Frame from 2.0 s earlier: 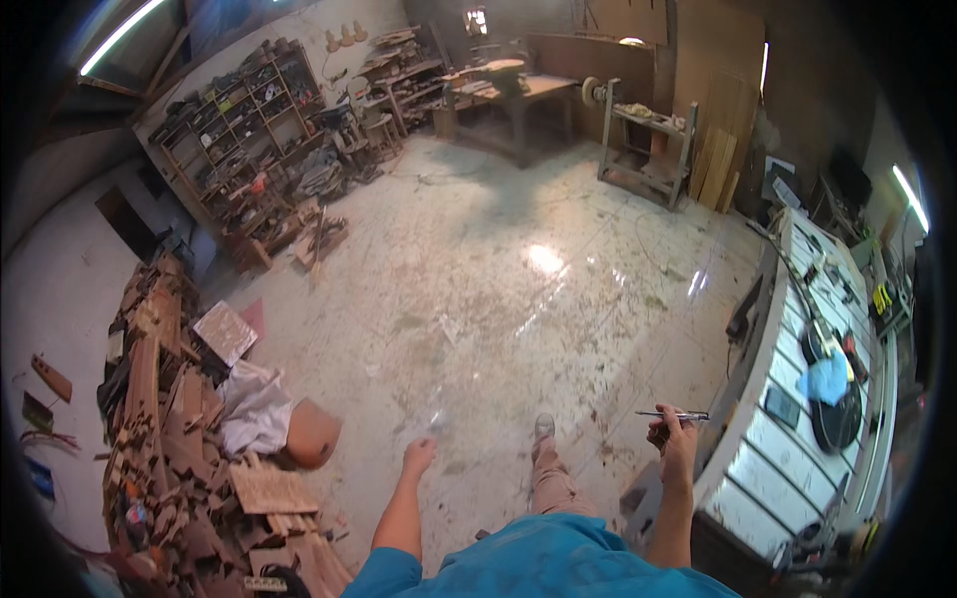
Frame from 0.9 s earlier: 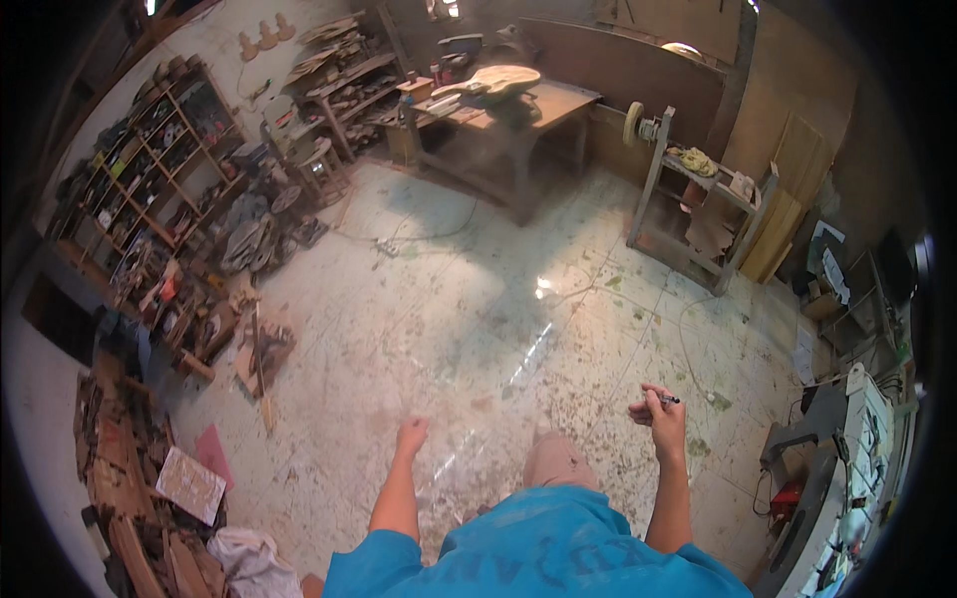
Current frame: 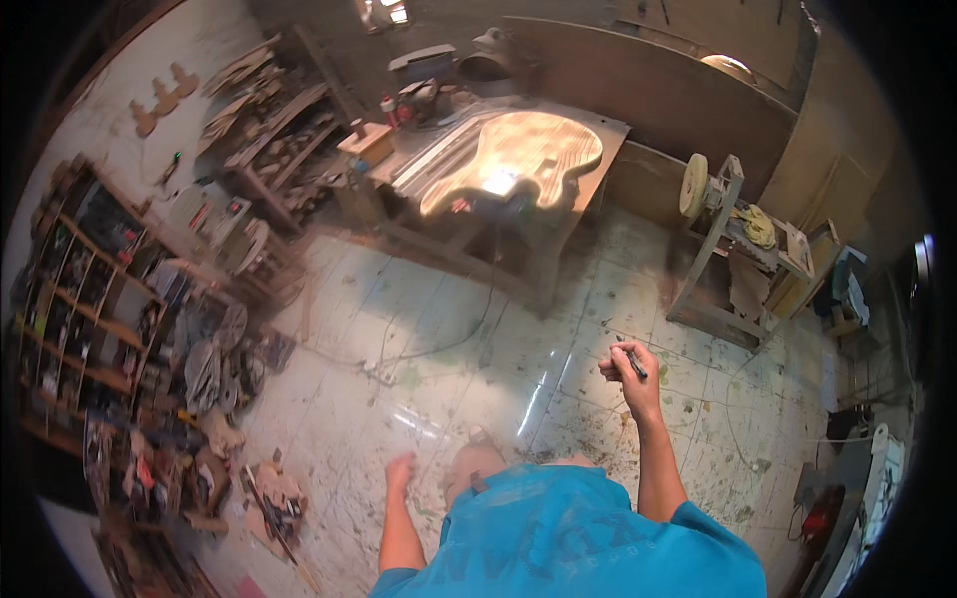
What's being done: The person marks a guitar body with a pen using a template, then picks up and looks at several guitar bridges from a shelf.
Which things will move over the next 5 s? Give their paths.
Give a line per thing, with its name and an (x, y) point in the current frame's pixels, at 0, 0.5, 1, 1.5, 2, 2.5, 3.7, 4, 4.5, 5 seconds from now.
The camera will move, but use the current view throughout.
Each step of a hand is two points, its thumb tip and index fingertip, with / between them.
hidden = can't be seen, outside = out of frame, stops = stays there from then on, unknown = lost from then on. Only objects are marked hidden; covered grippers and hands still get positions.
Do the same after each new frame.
silver pen: (632, 360) (626, 285) (564, 214) (534, 197) (530, 201) (530, 203) (550, 206) (546, 205) (527, 197) (525, 198)
left hand: (409, 454)/(413, 454) (434, 188)/(440, 181) (490, 190)/(507, 174) (491, 202)/(510, 188) (493, 204)/(511, 189) unknown
right hand: (616, 349)/(611, 351) (611, 263)/(614, 263) (547, 203)/(555, 201) (516, 197)/(526, 189) (512, 201)/(523, 192) (512, 200)/(522, 191) (538, 197)/(544, 193) (533, 196)/(540, 194) (508, 199)/(519, 188) (506, 201)/(518, 190)

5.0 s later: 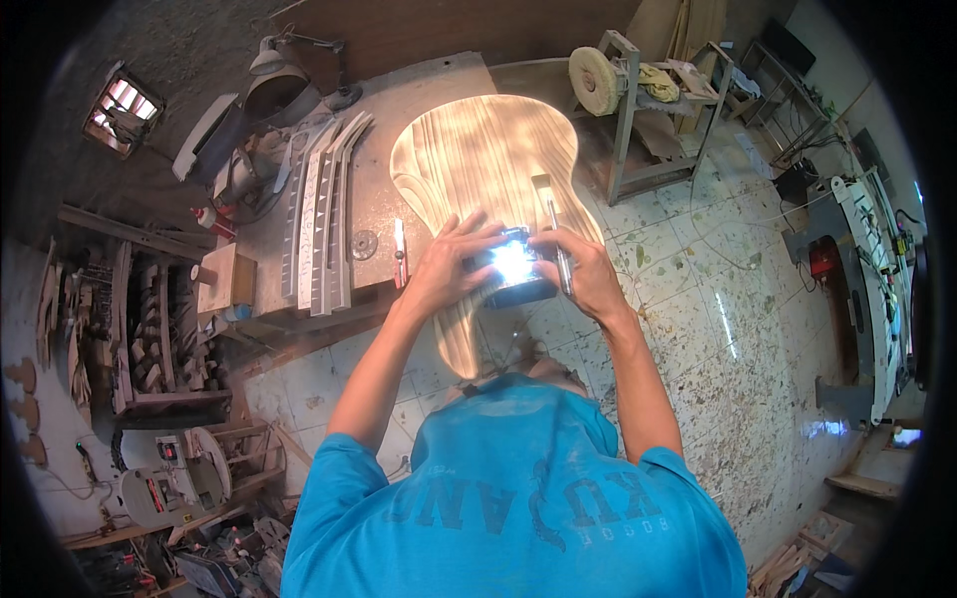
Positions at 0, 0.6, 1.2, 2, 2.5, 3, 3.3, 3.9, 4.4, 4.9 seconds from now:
silver pen: (559, 251) (560, 252) (561, 253) (564, 259) (565, 258) (566, 258) (571, 269) (581, 297) (562, 282) (586, 311)
right hand: (536, 268)/(539, 244) (536, 269)/(540, 246) (537, 269)/(541, 246) (542, 266)/(545, 246) (540, 269)/(543, 247) (540, 268)/(544, 246) (545, 265)/(544, 248) (544, 298)/(566, 277) (535, 289)/(550, 262) (569, 307)/(575, 286)

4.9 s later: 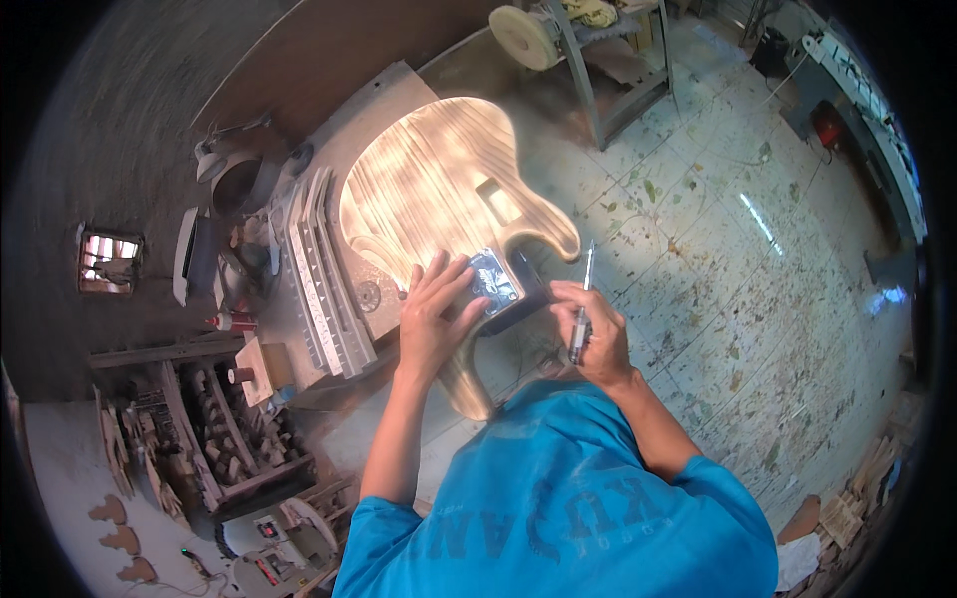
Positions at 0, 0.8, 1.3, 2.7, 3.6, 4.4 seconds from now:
silver pen: (583, 309) (616, 255) (588, 232) (492, 26) (565, 108) outside
wooden guitar body: (440, 202) (440, 202) (436, 207) (350, 145) (409, 171) (318, 199)
shiny metal neck plate template: (490, 283) (484, 288) (488, 282) (347, 127) (430, 204) (254, 92)
left hand: (484, 303)/(472, 270) (481, 312)/(467, 275) (492, 309)/(474, 282) (355, 162)/(317, 150) (433, 256)/(400, 238) (283, 135)/(236, 161)
right hand: (564, 311)/(562, 288) (587, 254)/(595, 231) (558, 229)/(565, 210) (445, 9)/(469, 67) (493, 168)/(513, 106) (385, 21)/outside

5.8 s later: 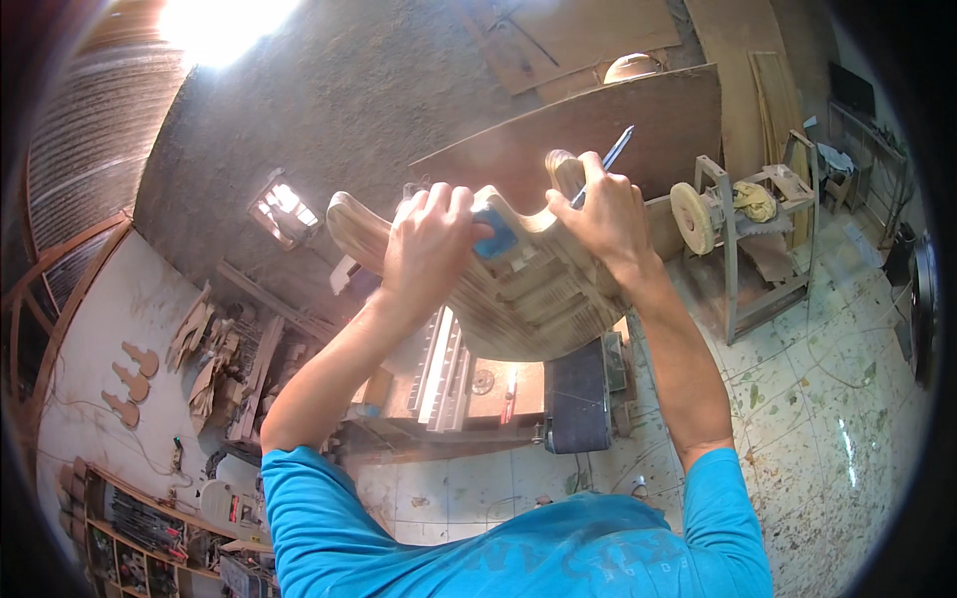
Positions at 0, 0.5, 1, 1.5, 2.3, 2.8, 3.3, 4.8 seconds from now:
silver pen: (601, 167) (604, 168) (612, 169) (611, 169) (609, 168) (610, 167) (612, 166) (648, 191)
shiny metal neck plate template: (492, 233) (498, 235) (498, 236) (501, 239) (500, 237) (500, 233) (501, 224) (284, 340)
left hand: (491, 229)/(460, 214) (494, 230)/(468, 222) (496, 231)/(470, 221) (494, 231)/(470, 222) (497, 228)/(470, 214) (498, 223)/(469, 218) (502, 213)/(476, 206) (284, 377)/(296, 356)
right hand: (554, 195)/(581, 176) (555, 197)/(583, 177) (559, 199)/(588, 180) (560, 200)/(589, 179) (559, 199)/(588, 178) (560, 197)/(588, 178) (560, 192)/(592, 176) (589, 207)/(616, 179)

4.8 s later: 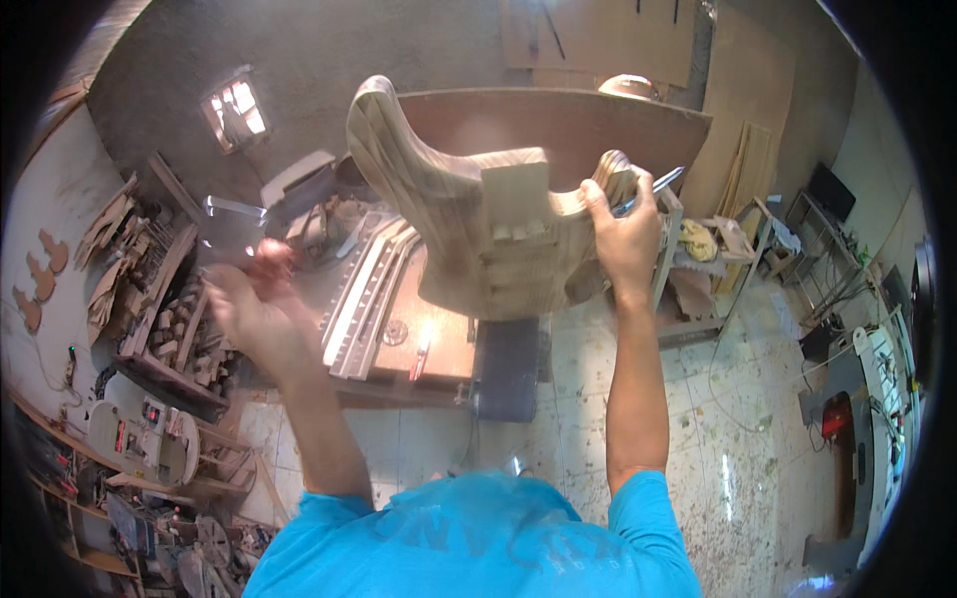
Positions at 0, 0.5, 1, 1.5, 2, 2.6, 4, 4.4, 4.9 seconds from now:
silver pen: (648, 191) (657, 293) (634, 331) (627, 381) (622, 393) (633, 417) (582, 405) (583, 405) (599, 413)
wooden guitar body: (505, 239) (491, 313) (505, 304) (512, 330) (518, 331) (513, 321) stops
shiny metal neck plate template: (233, 227) (411, 297) (413, 260) (427, 271) (434, 270) (521, 395) stops
left hand: (222, 274)/(241, 251) (403, 311)/(421, 301) (402, 272)/(418, 268) (413, 282)/(431, 277) (420, 277)/(424, 285) (513, 416)/(504, 413) (508, 411)/(516, 379) stops
right hand: (589, 185)/(619, 171) (582, 286)/(623, 257) (571, 344)/(599, 322) (579, 390)/(602, 360) (598, 396)/(609, 375) (597, 413)/(598, 401) (544, 421)/(543, 410) (544, 422)/(543, 411) (565, 419)/(562, 407)

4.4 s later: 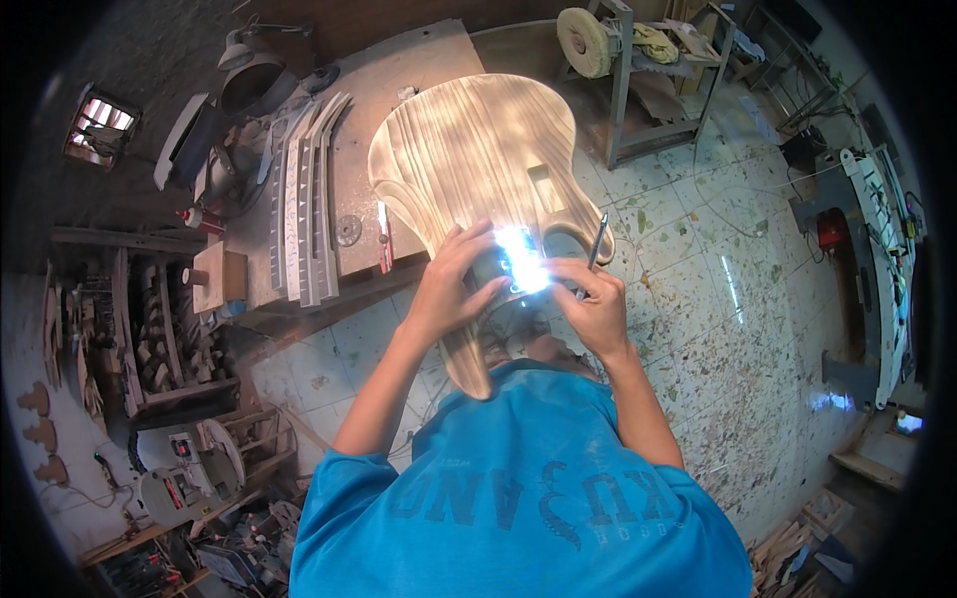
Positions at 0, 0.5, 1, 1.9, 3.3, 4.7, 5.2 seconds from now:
silver pen: (594, 254) (615, 260) (602, 269) (600, 269) (682, 270) (653, 271) (593, 275)
left hand: (505, 283)/(501, 242) (507, 285)/(501, 240) (508, 289)/(500, 245) (509, 291)/(502, 244) (507, 286)/(517, 266) unknown
right hand: (552, 285)/(548, 272) (576, 275)/(569, 262) (557, 288)/(553, 276) (557, 286)/(552, 276) (668, 248)/(651, 237) (636, 256)/(626, 249) (566, 291)/(564, 274)

